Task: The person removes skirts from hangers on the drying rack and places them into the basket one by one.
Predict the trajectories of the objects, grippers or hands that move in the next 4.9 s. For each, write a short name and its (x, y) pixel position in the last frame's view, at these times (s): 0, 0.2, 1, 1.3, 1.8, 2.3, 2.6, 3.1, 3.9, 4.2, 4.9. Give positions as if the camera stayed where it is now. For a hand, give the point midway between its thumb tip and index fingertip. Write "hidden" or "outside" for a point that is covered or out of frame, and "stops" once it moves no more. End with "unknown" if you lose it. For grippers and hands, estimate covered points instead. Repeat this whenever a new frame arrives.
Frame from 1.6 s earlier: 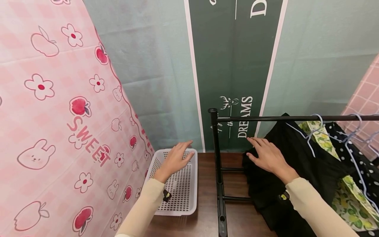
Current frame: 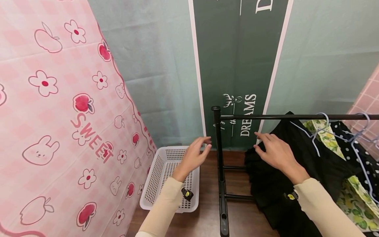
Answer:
black pleated skirt: (287, 183) (287, 183) (287, 183) (287, 183) (287, 183) (287, 183) (287, 183) (287, 183) (291, 165) stops
light blue wire hanger: (313, 137) (313, 137) (313, 137) (313, 137) (313, 137) (313, 137) (313, 137) (314, 130) (312, 129) stops
left hand: (215, 142) (217, 141) (223, 138) (225, 137) stops
right hand: (261, 140) (262, 140) (270, 136) (276, 135) (290, 135) (309, 136) (317, 140) (323, 136) (321, 137) stops

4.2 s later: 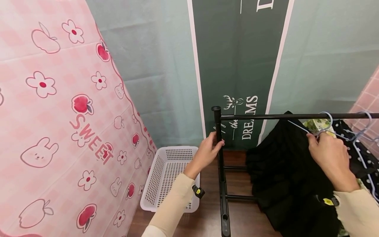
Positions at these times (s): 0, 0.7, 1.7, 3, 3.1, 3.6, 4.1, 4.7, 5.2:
black pleated skirt: (294, 176) (295, 177) (298, 179) (297, 179) (298, 180) (300, 182) (300, 185) (299, 187) (300, 191)
light blue wire hanger: (315, 134) (314, 133) (315, 133) (314, 136) (315, 138) (318, 141) (319, 144) (318, 146) (322, 149)
left hand: (227, 139) (227, 139) (227, 139) (221, 145) (222, 146) (224, 146) (227, 147) (229, 146) (233, 146)
right hand: (323, 141) (321, 140) (320, 139) (318, 141) (319, 142) (322, 144) (323, 146) (322, 148) (323, 149)

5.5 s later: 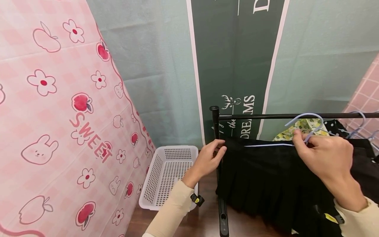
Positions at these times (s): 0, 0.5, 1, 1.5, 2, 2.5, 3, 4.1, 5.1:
black pleated skirt: (287, 182) (283, 182) (275, 181) (266, 180) (262, 180) (261, 180) (260, 180) (257, 182) (254, 182)
light blue wire hanger: (306, 141) (300, 140) (291, 139) (279, 137) (275, 138) (276, 138) (277, 138) (282, 140) (276, 139)
left hand: (231, 146) (230, 148) (225, 149) (219, 149) (215, 149) (213, 149) (211, 149) (207, 150) (212, 152)
right hand: (314, 147) (308, 145) (297, 144) (281, 141) (273, 140) (273, 140) (275, 140) (284, 139) (276, 139)

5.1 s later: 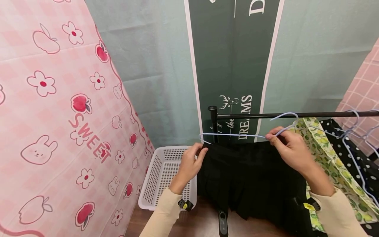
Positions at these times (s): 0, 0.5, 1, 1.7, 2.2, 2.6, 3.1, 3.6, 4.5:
black pleated skirt: (252, 180) (243, 188) (232, 195) (231, 196) (228, 193) (226, 191) (221, 189) (216, 185) (208, 180)
light blue wire hanger: (272, 137) (267, 139) (268, 140) (277, 141) (283, 141) (282, 142) (278, 139) (276, 139) (270, 138)
left hand: (211, 151) (215, 152) (212, 151) (208, 150) (205, 147) (202, 145) (199, 142) (195, 138) (185, 132)
right hand: (273, 137) (269, 136) (273, 137) (282, 139) (290, 138) (290, 139) (287, 137) (282, 138) (276, 139)

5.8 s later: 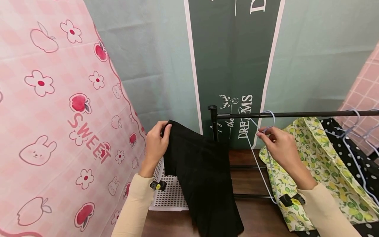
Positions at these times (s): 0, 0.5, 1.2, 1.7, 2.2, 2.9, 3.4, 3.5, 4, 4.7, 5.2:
black pleated skirt: (201, 173) (199, 170) (188, 165) (177, 163) (172, 161) (157, 165) (152, 161) (152, 161) (150, 159) (159, 161) (164, 165)
light blue wire hanger: (261, 145) (260, 144) (256, 144) (254, 145) (253, 145) (252, 145) (250, 146) (250, 146) (251, 146) (248, 146) (245, 146)
left hand: (173, 125) (167, 122) (153, 118) (146, 117) (135, 115) (125, 114) (119, 111) (118, 110) (119, 106) (137, 111) (149, 118)
right hand: (265, 134) (265, 134) (261, 135) (259, 134) (257, 133) (257, 133) (255, 132) (255, 132) (254, 132) (253, 133) (251, 133)

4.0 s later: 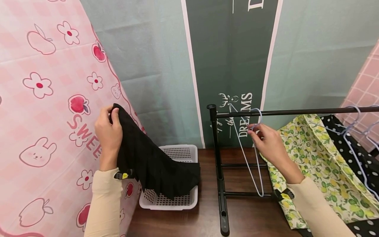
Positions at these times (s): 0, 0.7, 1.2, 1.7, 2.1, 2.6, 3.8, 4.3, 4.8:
black pleated skirt: (149, 159) (158, 161) (164, 164) (168, 165) (171, 167) (175, 170) (180, 177) (181, 181) (180, 184)
light blue wire hanger: (250, 145) (248, 145) (244, 145) (244, 145) (243, 145) (242, 145) (240, 145) stops
left hand: (117, 107) (136, 112) (148, 118) (155, 123) (162, 129) (168, 136) (183, 160) (187, 168) (190, 177)
right hand: (253, 130) (252, 131) (250, 132) (250, 132) (247, 130) (245, 131) (243, 131) stops

